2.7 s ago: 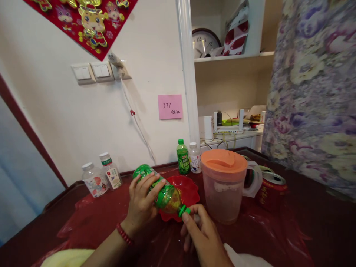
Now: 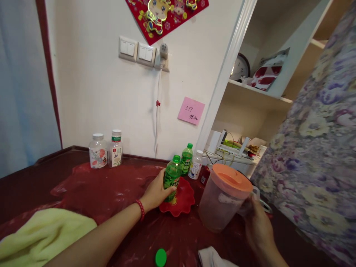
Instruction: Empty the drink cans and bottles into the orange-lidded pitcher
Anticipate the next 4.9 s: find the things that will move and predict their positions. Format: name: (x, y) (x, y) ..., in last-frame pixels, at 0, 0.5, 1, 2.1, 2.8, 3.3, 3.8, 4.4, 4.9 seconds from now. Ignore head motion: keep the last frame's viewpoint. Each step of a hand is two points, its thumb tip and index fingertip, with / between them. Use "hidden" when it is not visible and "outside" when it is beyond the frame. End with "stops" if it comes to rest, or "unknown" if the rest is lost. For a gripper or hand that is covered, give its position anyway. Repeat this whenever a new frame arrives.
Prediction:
orange-lidded pitcher: (222, 199) (219, 198) (213, 180) hidden (202, 163) (201, 161) (200, 160) stops
right hand: (251, 193)/(243, 196) (246, 183)/(246, 197) (236, 154)/(236, 164) unknown

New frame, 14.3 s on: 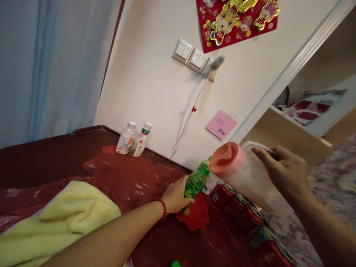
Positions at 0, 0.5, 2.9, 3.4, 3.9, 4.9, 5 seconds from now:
green bottle cap: (176, 264) (176, 264) (176, 264) (176, 264) (176, 264) (212, 166) (206, 165)
orange-lidded pitcher: (250, 178) (250, 178) (243, 222) (258, 229) stops
left hand: (192, 202)/(192, 182) (192, 202)/(192, 181) (194, 193)/(191, 178) (194, 192)/(188, 178) (195, 195)/(190, 178) (189, 196)/(190, 179) (188, 196)/(190, 179)
right hand: (252, 148)/(263, 161) (253, 148)/(263, 161) (281, 236)/(271, 228) (295, 245)/(306, 237) (304, 246)/(307, 247) (210, 167)/(207, 160) (205, 166)/(202, 160)

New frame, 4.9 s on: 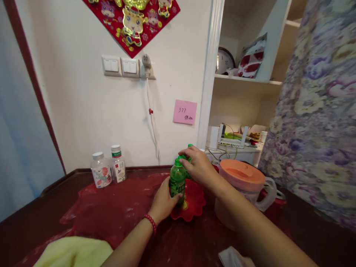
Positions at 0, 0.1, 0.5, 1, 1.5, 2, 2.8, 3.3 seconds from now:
green bottle cap: (182, 158) (180, 159) (178, 161) (178, 162) (177, 161) (177, 160) (175, 160) (169, 153)
left hand: (179, 194)/(176, 178) (179, 195)/(176, 178) (180, 196)/(176, 179) (179, 196)/(176, 179) (179, 193)/(176, 177) (180, 190)/(174, 176) (181, 188)/(173, 178) (183, 184)/(174, 173)
right hand: (181, 160)/(177, 155) (179, 160)/(174, 157) (176, 162)/(174, 159) (178, 160)/(173, 159) (173, 159)/(175, 159) (171, 158)/(175, 156) (190, 179)/(187, 178) (210, 206)/(204, 211)

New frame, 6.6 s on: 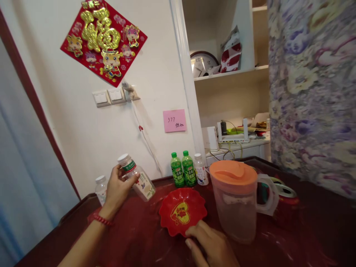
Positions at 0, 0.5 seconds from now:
white-capped bottle with green neck band: (137, 179) (171, 211)
left hand: (139, 171)/(128, 163) (168, 220)/(174, 197)
right hand: (191, 237)/(187, 239) (194, 235)/(196, 210)

